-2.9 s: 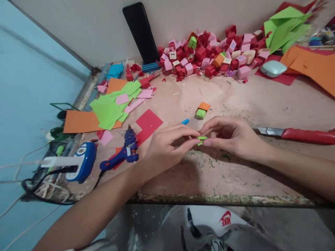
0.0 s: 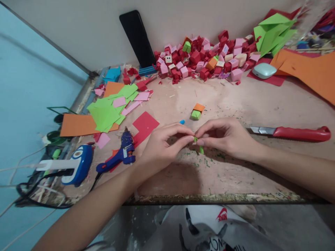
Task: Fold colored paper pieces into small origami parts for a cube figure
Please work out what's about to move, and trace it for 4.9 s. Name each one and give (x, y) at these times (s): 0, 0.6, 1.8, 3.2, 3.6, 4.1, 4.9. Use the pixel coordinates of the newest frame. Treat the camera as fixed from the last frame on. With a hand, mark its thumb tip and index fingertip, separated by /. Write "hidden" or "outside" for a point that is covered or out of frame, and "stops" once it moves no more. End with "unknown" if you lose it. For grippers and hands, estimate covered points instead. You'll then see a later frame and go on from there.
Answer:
small folded green paper strip: (198, 144) (197, 138) (197, 133) (194, 135) (195, 135) (193, 138) (197, 140)
left hand: (193, 137)/(195, 138) (193, 136)/(194, 139) (188, 132)/(186, 134) (196, 137)/(192, 135) (195, 136)/(193, 135) (192, 139)/(196, 137) (196, 139)/(198, 137)
right hand: (195, 144)/(196, 140) (193, 143)/(195, 146) (195, 141)/(198, 140) (196, 137)/(198, 141) (197, 137)/(197, 142) (196, 139)/(197, 145) (198, 141)/(196, 144)

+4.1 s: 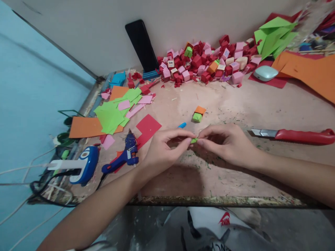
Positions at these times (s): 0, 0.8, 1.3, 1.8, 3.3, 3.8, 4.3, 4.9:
small folded green paper strip: (194, 141) (197, 142) (197, 141) (197, 141) (202, 124) hidden hidden (217, 101)
left hand: (193, 141)/(197, 139) (197, 142)/(199, 139) (196, 142)/(198, 140) (197, 142)/(196, 144) (201, 162)/(200, 153) (215, 220)/(220, 206) unknown
right hand: (197, 142)/(198, 148) (199, 144)/(197, 147) (197, 144)/(197, 149) (199, 143)/(198, 148) (202, 129)/(202, 131) unknown

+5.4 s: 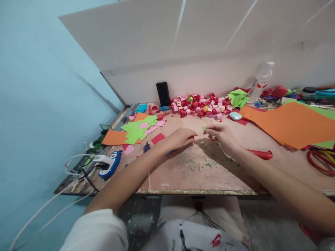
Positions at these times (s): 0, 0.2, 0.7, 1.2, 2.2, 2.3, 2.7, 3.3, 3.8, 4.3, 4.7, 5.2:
small folded green paper strip: (204, 129) (202, 132) (196, 139) (199, 139) (196, 142) (196, 142) (195, 141) (197, 140) (195, 143) (193, 146) (167, 155) (153, 160)
orange and green paper cube figure: (193, 142) (192, 145) (189, 148) (190, 144) (191, 150) stops
blue hot glue gun: (147, 148) (147, 148) (147, 148) (147, 148) (147, 148) (147, 148) (147, 148) (147, 148) (145, 158) (138, 154) (125, 158) (128, 171)
left hand: (195, 141)/(197, 140) (194, 149)/(196, 147) (191, 153)/(197, 151) (193, 151)/(195, 144) (196, 146)/(196, 143) (196, 146)/(196, 143) (196, 146)/(196, 145) (155, 145)/(156, 145) (139, 163)/(140, 156) (133, 162)/(136, 153) (127, 169)/(126, 162) (130, 180)/(133, 174)
right hand: (204, 131)/(204, 131) (202, 134)/(202, 134) (196, 140)/(198, 140) (199, 140)/(199, 141) (194, 143)/(195, 143) (194, 143)/(196, 143) (195, 143)/(196, 143) (197, 141)/(199, 142) (194, 145)/(196, 147) (191, 147)/(194, 150) (165, 158)/(169, 156) (154, 163)/(157, 160)

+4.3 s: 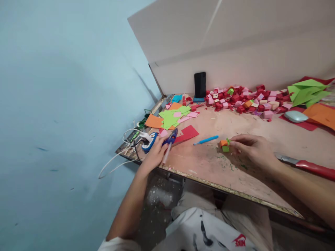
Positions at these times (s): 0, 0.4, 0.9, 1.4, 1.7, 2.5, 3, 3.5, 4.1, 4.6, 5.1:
small folded green paper strip: (229, 142) (201, 143) (186, 146) (187, 147) (187, 148) (186, 147) (187, 147) (191, 145) (236, 128) (240, 130) (233, 137)
blue hot glue gun: (172, 138) (163, 139) (166, 150) (169, 149) (170, 149) (168, 148) (169, 148) (170, 145) (172, 141) stops
left hand: (168, 144)/(170, 137) (163, 148)/(162, 143) (165, 157)/(167, 154) (168, 157)/(170, 156) (167, 157)/(169, 157) (167, 157)/(170, 155) (168, 157)/(170, 155) unknown
right hand: (227, 142)/(229, 146) (199, 145)/(202, 146) (187, 148)/(189, 147) (187, 149)/(188, 147) (187, 149)/(189, 147) (186, 149)/(188, 147) (187, 149)/(188, 147) (191, 147)/(193, 146) (237, 130)/(238, 129) (241, 132)/(242, 132) (235, 137)/(235, 138)

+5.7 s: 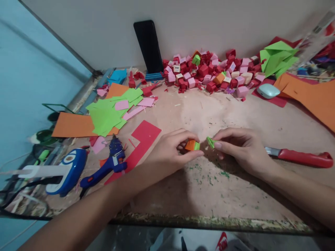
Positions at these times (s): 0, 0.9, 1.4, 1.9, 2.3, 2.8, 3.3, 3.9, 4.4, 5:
small folded green paper strip: (210, 142) (206, 147) (204, 148) (204, 148) (204, 146) (205, 147) (205, 146) (201, 144) (204, 146) (208, 147)
orange and green paper cube figure: (193, 146) (194, 146) (195, 148) (195, 147) (198, 145) (198, 146) (198, 145) (196, 142) (202, 143) (205, 143)
left hand: (203, 153)/(201, 144) (201, 153)/(200, 143) (199, 154)/(198, 145) (205, 155)/(202, 145) (201, 154)/(203, 135) (203, 155)/(203, 140) (207, 156)/(204, 139) (198, 146)/(203, 135) (200, 146)/(197, 139) (201, 152)/(202, 140)
right hand: (211, 145)/(212, 144) (209, 149)/(207, 151) (208, 150)/(206, 152) (207, 152)/(204, 152) (209, 150)/(206, 150) (209, 149)/(205, 151) (209, 149)/(206, 151) (213, 147)/(206, 143) (206, 152)/(201, 141) (206, 151)/(205, 141)

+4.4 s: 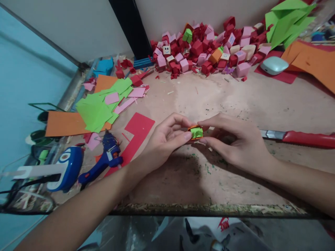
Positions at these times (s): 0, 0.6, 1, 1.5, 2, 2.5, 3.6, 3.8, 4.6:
left hand: (193, 134)/(190, 128) (195, 141)/(195, 128) (195, 144)/(197, 137) (191, 140)/(196, 137) (197, 142)/(199, 138) (195, 140)/(198, 139) (198, 143)/(199, 136) (200, 144)/(200, 136) (200, 145)/(198, 137)
right hand: (200, 141)/(194, 128) (201, 139)/(199, 128) (201, 141)/(195, 130) (199, 142)/(194, 128) (197, 145)/(191, 130) (199, 141)/(193, 130) (197, 145)/(191, 133) (197, 146)/(191, 134) (198, 146)/(193, 139)

